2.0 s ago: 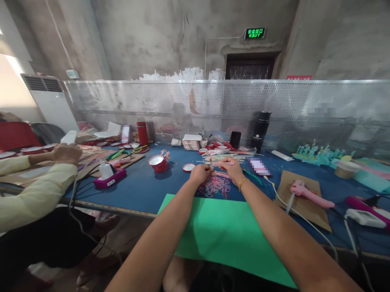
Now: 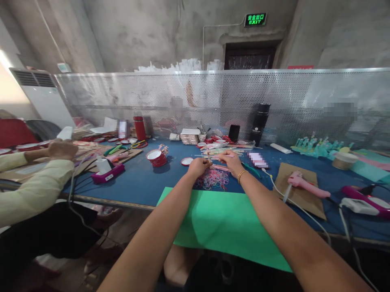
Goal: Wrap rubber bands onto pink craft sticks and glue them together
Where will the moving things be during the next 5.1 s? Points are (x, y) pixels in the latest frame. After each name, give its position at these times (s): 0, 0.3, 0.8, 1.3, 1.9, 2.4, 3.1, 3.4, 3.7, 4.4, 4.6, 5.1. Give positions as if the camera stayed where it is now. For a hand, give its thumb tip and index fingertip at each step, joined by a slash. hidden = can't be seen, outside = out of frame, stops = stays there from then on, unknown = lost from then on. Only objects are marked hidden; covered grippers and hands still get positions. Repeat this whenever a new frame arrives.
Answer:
left hand: (214, 162)/(209, 168) (212, 163)/(209, 168) (212, 163)/(209, 168) (212, 163)/(209, 168) (211, 163)/(210, 167) (211, 163)/(209, 168) (213, 162)/(210, 168) (212, 163)/(210, 167) (211, 163)/(210, 167) (212, 163)/(210, 167) (210, 162)/(210, 166) (206, 154)/(207, 159)
right hand: (219, 156)/(221, 158) (219, 156)/(220, 158) (218, 156)/(220, 157) (218, 156)/(220, 157) (218, 156)/(219, 157) (219, 156)/(220, 158) (218, 156)/(221, 158) (219, 156)/(220, 158) (218, 157)/(219, 158) (218, 155)/(220, 157) (225, 151)/(226, 152) (228, 145)/(228, 147)

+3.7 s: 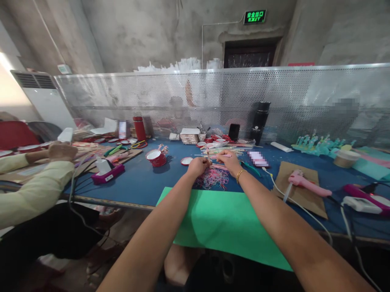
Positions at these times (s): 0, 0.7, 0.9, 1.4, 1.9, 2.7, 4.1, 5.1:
left hand: (210, 163)/(209, 167) (211, 163)/(209, 166) (209, 162)/(209, 165) (206, 154)/(206, 158) (206, 153)/(206, 156) (206, 154)/(207, 157) (212, 160)/(210, 164) (212, 161)/(209, 166)
right hand: (217, 156)/(219, 157) (217, 155)/(219, 156) (224, 150)/(226, 152) (227, 145)/(228, 147) (225, 146)/(225, 149) (222, 152)/(220, 148) (225, 150)/(224, 152) (223, 150)/(222, 153)

